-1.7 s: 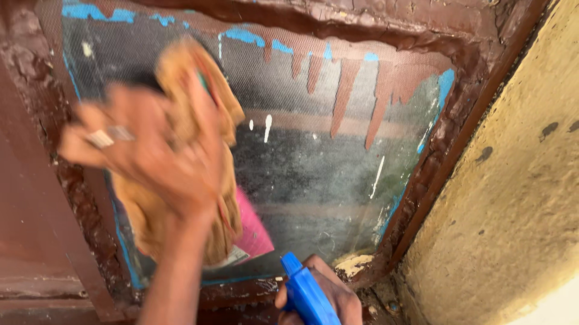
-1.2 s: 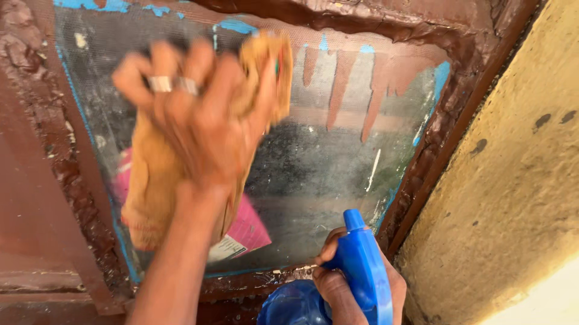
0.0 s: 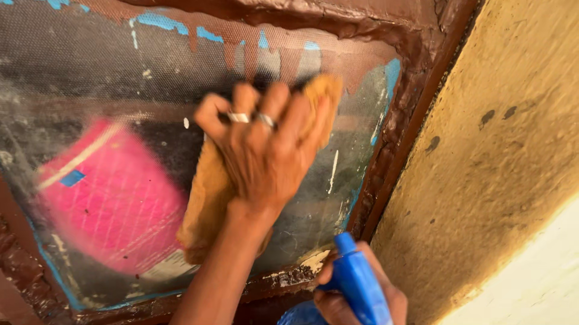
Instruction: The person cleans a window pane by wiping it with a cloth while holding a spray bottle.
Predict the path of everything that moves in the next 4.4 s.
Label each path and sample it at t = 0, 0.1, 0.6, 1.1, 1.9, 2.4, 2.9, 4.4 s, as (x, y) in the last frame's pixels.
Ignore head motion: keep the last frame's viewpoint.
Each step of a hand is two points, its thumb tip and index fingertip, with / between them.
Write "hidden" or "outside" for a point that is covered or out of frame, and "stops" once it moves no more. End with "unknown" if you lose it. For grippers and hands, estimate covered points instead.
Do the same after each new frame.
orange-brown cloth: (240, 172) (244, 199) (269, 165) (292, 156) (301, 176) (304, 179) (305, 191) (333, 168)
blue spray bottle: (348, 293) (349, 295) (357, 295) (384, 299) (382, 309) (371, 305) (338, 275) (228, 296)
left hand: (328, 103)/(308, 109) (335, 138)/(317, 134) (355, 108)/(332, 117) (380, 93)/(358, 102) (394, 132)/(360, 136) (354, 165)/(349, 152) (333, 211)/(341, 188) outside/(213, 150)
right hand: (332, 299)/(332, 272) (333, 300)/(328, 274) (343, 301)/(339, 288) (362, 297)/(370, 269) (360, 309)/(356, 297) (353, 303)/(352, 284) (337, 227)/(332, 218) (288, 201)/(315, 158)

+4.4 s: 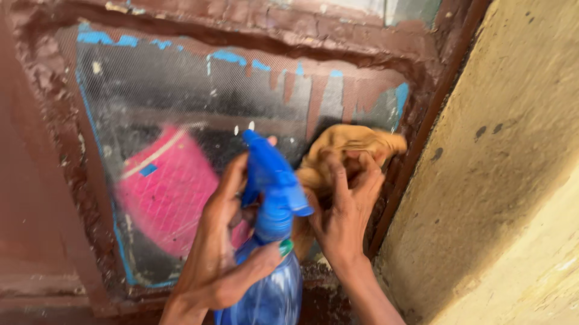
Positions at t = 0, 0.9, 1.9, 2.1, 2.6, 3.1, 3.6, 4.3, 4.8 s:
orange-brown cloth: (344, 162) (313, 163) (327, 162) (334, 150) (356, 185) (364, 185) (391, 166) (339, 195) (328, 162)
blue spray bottle: (270, 235) (255, 283) (242, 257) (253, 256) (263, 259) (291, 286) outside (204, 306) (212, 301)
left hand: (278, 252)/(259, 141) (282, 303)/(268, 229) (263, 230)/(274, 197) (278, 241)/(286, 207) (299, 247)/(295, 211) (321, 280)/(304, 248) (360, 317)/(328, 261) (231, 301)/(229, 260) (241, 305)/(237, 260)
right hand: (306, 189)/(330, 154) (285, 187)/(280, 148) (289, 184)/(285, 160) (307, 171)/(301, 145) (332, 177)/(337, 157) (328, 180)/(339, 150) (340, 95)/(350, 112) (285, 202)/(298, 169) (289, 162)/(283, 140)

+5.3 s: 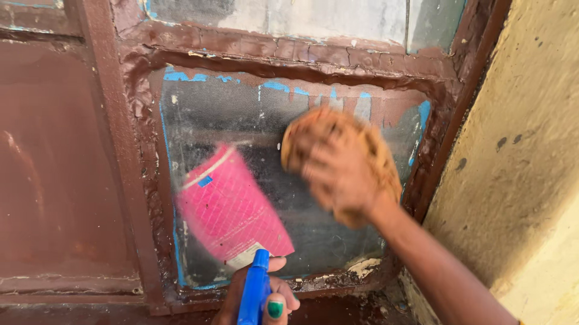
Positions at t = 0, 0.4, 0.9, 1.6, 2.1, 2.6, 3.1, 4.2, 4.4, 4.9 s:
orange-brown cloth: (340, 161) (367, 133) (355, 166) (377, 143) (357, 170) (351, 196) (364, 187) (369, 167) (341, 178) (310, 193)
blue spray bottle: (254, 294) (261, 293) (276, 304) (282, 294) (296, 290) (305, 299) (336, 276) (349, 272) (328, 273) (273, 279)
left hand: (279, 290)/(271, 259) (286, 290)/(277, 261) (310, 281)/(298, 246) (311, 272)/(304, 247) (326, 271)/(316, 244) (339, 278)/(328, 252) (377, 248)/(361, 230) (385, 243)/(374, 223) (363, 245)/(352, 226) (302, 255)/(294, 236)
right hand: (313, 178)/(299, 158) (321, 148)/(326, 125) (297, 184)/(308, 170) (345, 170)/(338, 145) (314, 189)/(320, 170) (331, 214)/(321, 190) (334, 203)/(331, 184) (329, 189)/(333, 160) (310, 196)/(305, 171) (273, 214)/(266, 186)

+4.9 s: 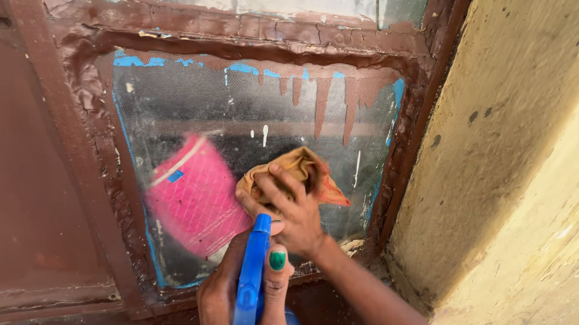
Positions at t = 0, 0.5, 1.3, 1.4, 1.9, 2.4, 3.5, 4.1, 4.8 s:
orange-brown cloth: (289, 183) (265, 180) (203, 140) (191, 96) (177, 118) (199, 198) (248, 204) (272, 211) (312, 198)
blue spray bottle: (252, 282) (217, 287) (164, 316) (165, 318) outside (144, 324) (210, 298) (241, 292) (251, 294)
left hand: (282, 253)/(274, 231) (240, 256)/(236, 239) (188, 275)/(181, 259) (186, 284)/(180, 265) (166, 282)/(154, 268) (167, 280)/(160, 269) (228, 251)/(220, 240) (260, 253)/(252, 240) (271, 261)/(260, 246)
right hand: (251, 209)/(240, 180) (227, 219)/(216, 191) (162, 184)/(132, 158) (145, 139)/(115, 106) (145, 167)/(103, 145) (174, 233)/(143, 219) (222, 238)/(202, 225) (256, 241)/(232, 225) (302, 215)/(281, 206)

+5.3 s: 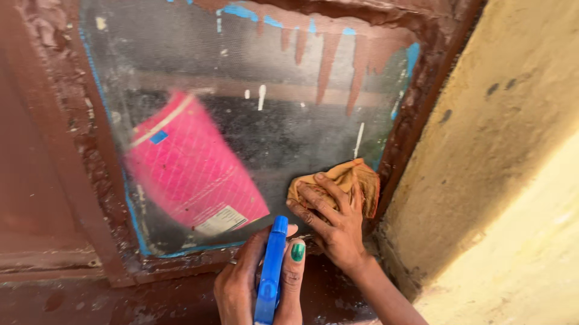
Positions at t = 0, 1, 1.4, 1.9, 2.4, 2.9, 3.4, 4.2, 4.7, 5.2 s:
orange-brown cloth: (335, 191) (378, 159) (369, 172) (334, 206) (328, 211) (361, 205) (385, 156) (310, 232) (301, 190) (277, 174)
blue spray bottle: (271, 280) (291, 282) (300, 282) (316, 296) outside outside outside outside outside outside
left hand: (297, 245)/(286, 229) (317, 253)/(306, 237) (328, 255)/(314, 238) (342, 263)/(323, 247) (346, 293)/(323, 274) (366, 323)/(336, 302) outside/(338, 311) outside/(261, 319) outside/(244, 316) outside/(234, 306)
right hand: (317, 217)/(295, 196) (359, 165)/(342, 145) (355, 196)/(332, 169) (319, 226)/(305, 206) (320, 237)/(289, 225) (346, 233)/(320, 209) (368, 175)/(350, 146) (310, 249)/(274, 234) (290, 211)/(254, 199) (255, 197)/(222, 178)

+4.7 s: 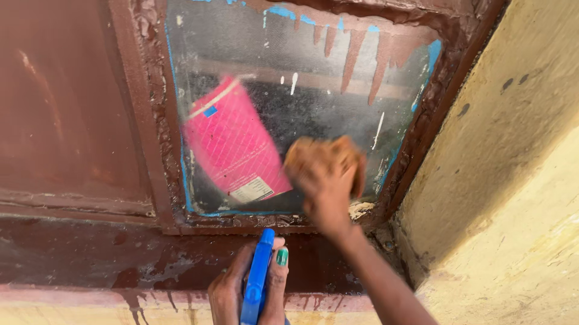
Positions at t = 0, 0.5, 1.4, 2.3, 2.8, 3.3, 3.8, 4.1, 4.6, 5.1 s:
orange-brown cloth: (326, 165) (307, 149) (258, 166) (222, 171) (216, 147) (248, 130) (288, 167) (306, 170) (352, 130) (377, 148)
blue spray bottle: (257, 285) (252, 277) (208, 291) (187, 296) (198, 298) (191, 310) (230, 295) (258, 280) (270, 276) (299, 259)
left hand: (282, 255)/(275, 239) (275, 245)/(268, 230) (220, 237)/(218, 229) (198, 237)/(205, 227) (215, 240)/(220, 232) (207, 253)/(209, 242) (253, 243)/(251, 245) (283, 230)/(278, 233) (294, 235)/(293, 234) (326, 223)/(319, 230)
right hand: (316, 182)/(288, 169) (289, 166)/(266, 148) (254, 188)/(225, 175) (205, 193)/(185, 174) (202, 174)/(179, 158) (230, 160)/(203, 148) (282, 186)/(257, 174) (294, 189)/(268, 177) (333, 147)/(311, 128) (356, 168)/(346, 152)

